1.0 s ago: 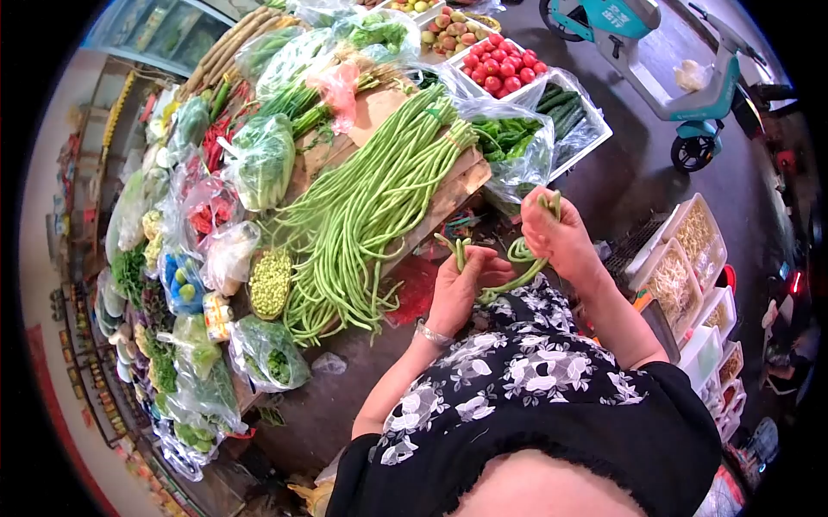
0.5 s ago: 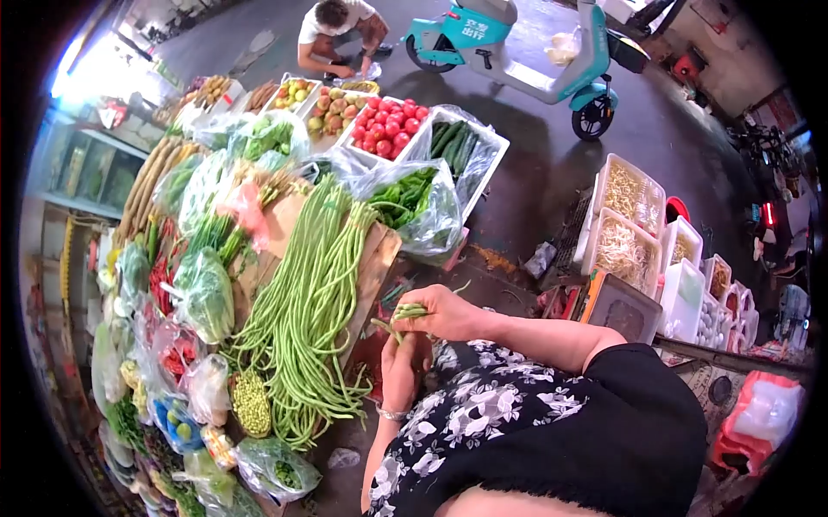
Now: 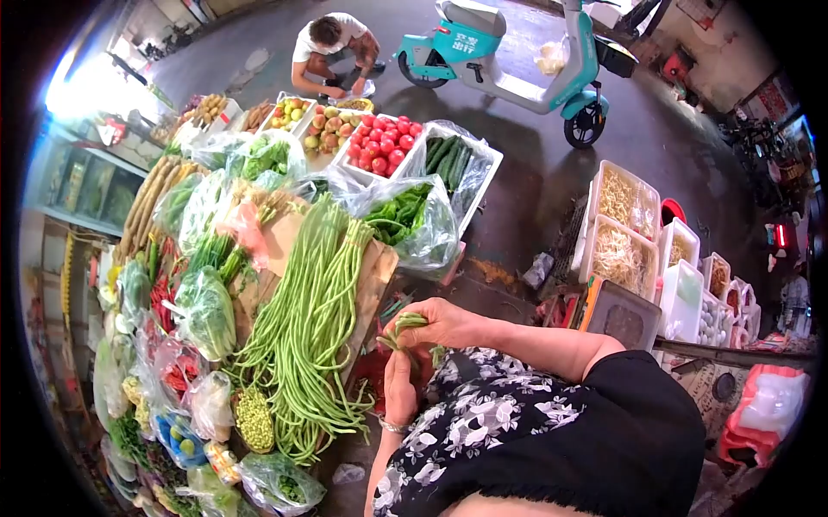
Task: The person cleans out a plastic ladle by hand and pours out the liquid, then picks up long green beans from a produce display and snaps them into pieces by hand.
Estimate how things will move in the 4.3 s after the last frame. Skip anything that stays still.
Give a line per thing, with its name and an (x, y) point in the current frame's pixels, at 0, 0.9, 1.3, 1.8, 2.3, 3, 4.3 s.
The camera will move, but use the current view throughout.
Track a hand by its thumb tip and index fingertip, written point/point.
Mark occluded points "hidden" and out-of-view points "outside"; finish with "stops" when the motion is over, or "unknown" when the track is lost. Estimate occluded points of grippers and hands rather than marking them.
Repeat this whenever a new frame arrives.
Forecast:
bunch of long green beans: (406, 328) (428, 320) (426, 344) (425, 354) (355, 403) (341, 418) (364, 425)
left hand: (397, 349)/(421, 354) (436, 353)/(425, 336) (438, 385)/(386, 308) (452, 359)/(449, 344) (308, 426)/(338, 401) (254, 432)/(284, 438) (332, 395)/(350, 415)
right hand: (397, 337)/(399, 340) (401, 308)/(410, 315) (390, 362)/(390, 373) (417, 376)/(378, 353) (426, 382)/(414, 370) (496, 342)/(494, 336) (519, 416)/(518, 414)

